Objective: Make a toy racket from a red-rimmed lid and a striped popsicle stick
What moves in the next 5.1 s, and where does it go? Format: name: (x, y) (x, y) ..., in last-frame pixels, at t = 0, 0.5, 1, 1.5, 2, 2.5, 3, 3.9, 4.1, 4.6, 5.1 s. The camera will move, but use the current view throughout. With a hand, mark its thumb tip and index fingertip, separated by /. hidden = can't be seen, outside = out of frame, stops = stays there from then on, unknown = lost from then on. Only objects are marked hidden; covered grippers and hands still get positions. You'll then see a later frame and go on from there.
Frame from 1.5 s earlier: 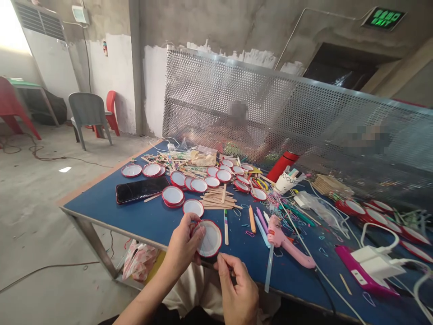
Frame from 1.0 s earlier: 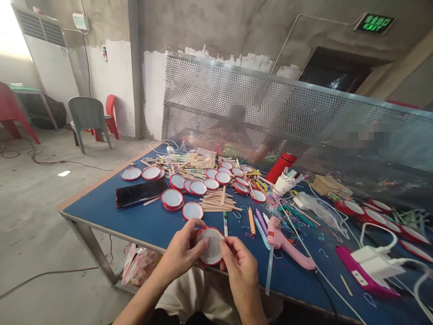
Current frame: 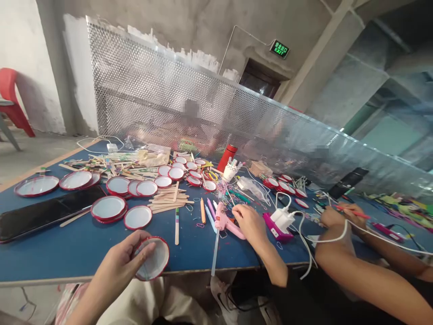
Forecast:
red-rimmed lid: (151, 258) (155, 262) (154, 270) (144, 290) (143, 290) (150, 271) (151, 264) (149, 262) (151, 268) (151, 271) (164, 250)
red rubber band: hidden hidden hidden (154, 259) (157, 255) (158, 258) (153, 266) (154, 264) (153, 268) hidden hidden
left hand: (159, 242)/(154, 247) (156, 244)/(154, 250) (157, 246)/(157, 257) (158, 262)/(158, 259) (157, 260)/(153, 263) (154, 247)/(152, 251) (150, 242)/(150, 246) (149, 240)/(149, 245) (151, 247)/(152, 250) (152, 253)/(153, 247) (156, 249)/(153, 252)
right hand: (235, 210)/(231, 216) (233, 211)/(234, 216) (196, 230)/(196, 230) (156, 257)/(160, 261) (163, 249)/(166, 255) (165, 271)/(163, 277) (164, 272)/(163, 280) (175, 269)/(173, 270) (164, 265)/(164, 257) (157, 268)/(156, 265) (168, 254)/(169, 263)

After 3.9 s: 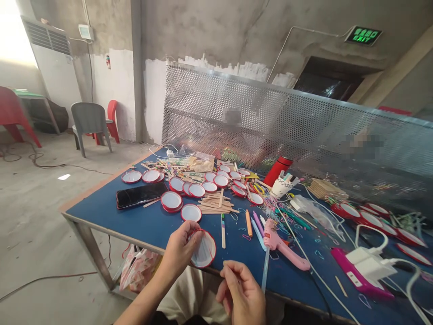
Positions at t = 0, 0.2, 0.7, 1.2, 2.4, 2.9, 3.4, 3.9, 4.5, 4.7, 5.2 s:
red-rimmed lid: (202, 249) (204, 254) (204, 257) (216, 243) (213, 251) (213, 252) (209, 256) (216, 269) (216, 272) (219, 268) (218, 266)
red rubber band: (206, 252) (206, 255) hidden hidden hidden hidden hidden (215, 268) (216, 271) (219, 268) (218, 266)
left hand: (203, 230)/(201, 235) (204, 237)/(204, 240) (206, 242)/(205, 238) (210, 239)/(205, 242) (201, 235)/(209, 234) (205, 237)/(207, 233) (203, 235)/(203, 240) (207, 251)/(202, 256) (208, 249)/(200, 254) (210, 253)/(202, 253) (204, 255)/(206, 252)
right hand: (226, 262)/(221, 265) (217, 255)/(213, 250) (209, 256)/(206, 255) (221, 247)/(219, 257) (214, 256)/(213, 272) (214, 257)/(212, 271) (214, 256)/(209, 270) (221, 263)/(221, 280) (221, 264)/(222, 282) (224, 262)/(223, 279) (222, 262)/(226, 283)

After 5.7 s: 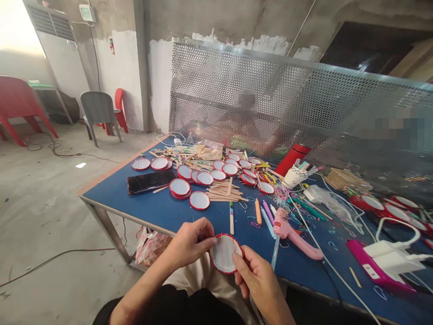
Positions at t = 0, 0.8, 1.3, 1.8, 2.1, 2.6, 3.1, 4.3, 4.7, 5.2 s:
red-rimmed lid: (225, 254) (226, 256) (224, 258) (218, 272) (211, 270) (207, 276) (215, 260) (219, 237) stops
red rubber band: (225, 254) hidden hidden (218, 272) (211, 270) (207, 276) hidden hidden hidden hidden
left hand: (214, 240)/(211, 239) (216, 243)/(210, 241) (221, 246)/(208, 244) (205, 261)/(201, 253) (209, 257)/(200, 247) (206, 262)/(194, 252) (208, 216)/(203, 228) (215, 222)/(206, 226) (215, 221)/(208, 224) (217, 226)/(207, 224)
right hand: (230, 250)/(234, 269) (230, 254)/(235, 271) (228, 253)/(232, 271) (223, 265)/(223, 279) (217, 262)/(210, 272) (212, 269)/(200, 273) (220, 259)/(211, 268) (225, 242)/(219, 242) (224, 242)/(219, 243) (227, 247)/(223, 239)

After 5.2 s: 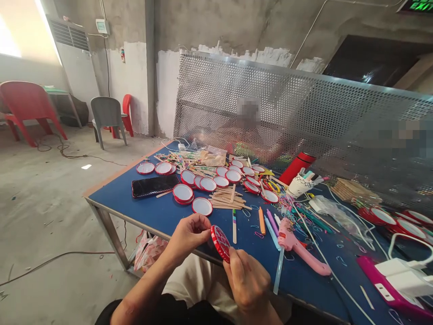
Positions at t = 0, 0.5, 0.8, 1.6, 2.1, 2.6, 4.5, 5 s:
red-rimmed lid: (221, 244) (225, 245) (227, 242) (227, 242) (220, 239) (199, 237) (200, 225) (197, 229)
pink hot glue gun: (299, 248) (299, 248) (299, 248) (299, 248) (299, 248) (299, 248) (345, 249) (343, 256)
red rubber band: hidden hidden hidden hidden (218, 239) hidden hidden (197, 229)
left hand: (221, 233)/(210, 231) (214, 235)/(209, 234) (216, 234)/(211, 234) (220, 237)/(213, 237) (202, 220)/(215, 223) (187, 208)/(216, 227) (185, 210)/(207, 209) (186, 208)/(210, 207)
right hand: (230, 256)/(226, 248) (239, 252)/(232, 250) (241, 250)/(233, 248) (242, 250)/(232, 247) (223, 243)/(215, 252) (203, 242)/(199, 249) (353, 256)/(338, 251) (259, 250)/(257, 232)

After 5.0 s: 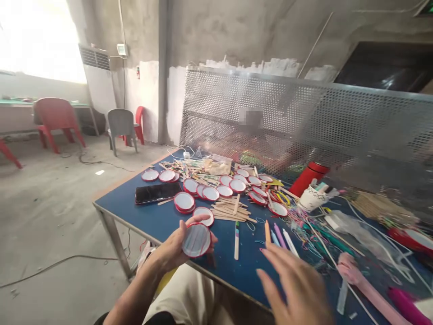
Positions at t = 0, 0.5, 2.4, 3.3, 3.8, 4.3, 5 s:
red-rimmed lid: (196, 240) (197, 241) (246, 272) hidden hidden (243, 266) (241, 258)
red rubber band: (196, 240) (195, 238) (242, 263) hidden hidden (240, 255) (240, 251)
left hand: (186, 217)/(211, 217) (184, 215)/(209, 218) (226, 245)/(223, 261) unknown
right hand: (263, 269)/(261, 249) (190, 246)/(202, 217) unknown

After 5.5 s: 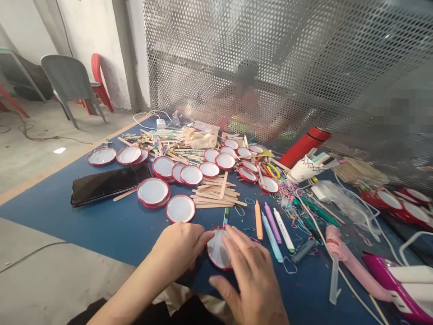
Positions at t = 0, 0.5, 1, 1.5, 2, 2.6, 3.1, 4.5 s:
left hand: (208, 228)/(201, 254) (200, 220)/(196, 243) (204, 221)/(201, 231) (200, 219)/(199, 231) (196, 220)/(196, 236) (197, 225)/(196, 242) (197, 229)/(194, 246) (200, 229)/(196, 237)
right hand: (211, 273)/(220, 233) (195, 296)/(209, 233) (294, 233)/(285, 232) (237, 203)/(232, 200) (239, 179)/(242, 174) (234, 179)/(236, 172) (234, 180)/(235, 173) (236, 186)/(238, 183)

